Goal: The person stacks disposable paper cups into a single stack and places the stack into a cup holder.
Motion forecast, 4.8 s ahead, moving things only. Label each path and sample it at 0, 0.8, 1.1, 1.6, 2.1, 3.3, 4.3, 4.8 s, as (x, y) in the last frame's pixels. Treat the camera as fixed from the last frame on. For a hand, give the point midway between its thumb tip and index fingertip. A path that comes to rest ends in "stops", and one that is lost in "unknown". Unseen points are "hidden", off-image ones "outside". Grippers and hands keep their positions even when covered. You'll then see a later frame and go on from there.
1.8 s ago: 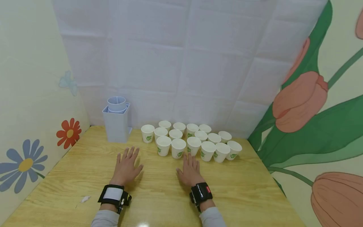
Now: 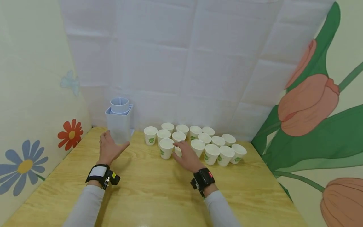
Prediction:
light blue plastic cup holder: (120, 122) (120, 120) (120, 121) (119, 121) (116, 123) (108, 147) stops
white paper cup with green logo: (166, 148) (165, 149) (166, 149) (165, 149) (165, 152) (152, 172) stops
left hand: (126, 136) (125, 126) (124, 127) (124, 127) (120, 130) (112, 155) (155, 147) (168, 156)
right hand: (179, 149) (169, 142) (169, 142) (168, 143) (168, 148) (153, 167) (180, 139) (184, 142)

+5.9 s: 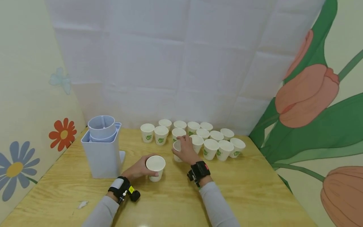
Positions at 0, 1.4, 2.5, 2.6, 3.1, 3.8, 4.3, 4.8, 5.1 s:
white paper cup with green logo: (178, 151) (159, 152) (154, 160) stops
right hand: (182, 144) (164, 144) (156, 154) (155, 154) (153, 159) (153, 160) (159, 141) (155, 131) (154, 128)

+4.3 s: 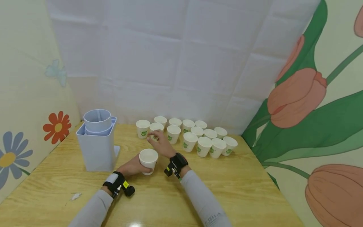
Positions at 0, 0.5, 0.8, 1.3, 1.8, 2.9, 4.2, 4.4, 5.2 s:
white paper cup with green logo: (143, 129) (142, 128) (142, 128) (140, 130) (138, 133) (152, 143) (168, 156) (170, 148) (161, 138)
right hand: (154, 137) (151, 127) (149, 125) (148, 127) (143, 127) (156, 140) (171, 147) (173, 139) (173, 128)

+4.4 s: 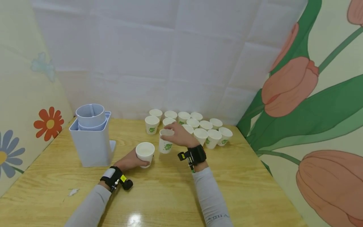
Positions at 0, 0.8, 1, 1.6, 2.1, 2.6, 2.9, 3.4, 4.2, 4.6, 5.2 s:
white paper cup with green logo: (166, 141) (157, 132) (151, 135) (149, 143) (147, 146) (145, 149) stops
right hand: (170, 133) (169, 122) (162, 125) (154, 136) (150, 140) (147, 144) (146, 145) (146, 149) (145, 148) (147, 136) (154, 115)

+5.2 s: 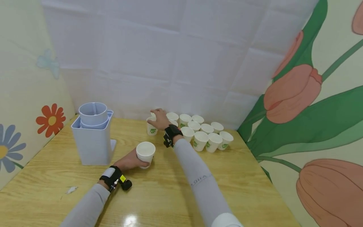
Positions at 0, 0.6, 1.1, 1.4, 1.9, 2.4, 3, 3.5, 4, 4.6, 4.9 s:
white paper cup with green logo: (151, 126) (150, 127) (149, 127) (148, 129) (150, 133) (155, 139) (159, 147) (162, 150) (165, 152) (168, 151) (169, 144)
right hand: (156, 116) (155, 120) (154, 121) (153, 122) (156, 126) (159, 133) (162, 141) (165, 145) (169, 148) (172, 146) (173, 140)

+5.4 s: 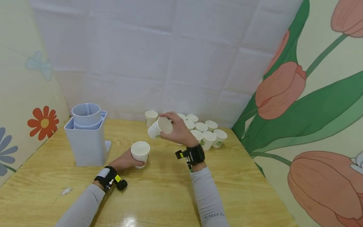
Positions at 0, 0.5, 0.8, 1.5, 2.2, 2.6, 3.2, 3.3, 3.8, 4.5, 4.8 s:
white paper cup with green logo: (159, 128) (149, 134) (148, 140) (145, 144) (143, 146) (141, 148) stops
right hand: (167, 125) (160, 129) (156, 134) (151, 139) (148, 141) (146, 143) (144, 145) (144, 145) (143, 148) (144, 140) (150, 132)

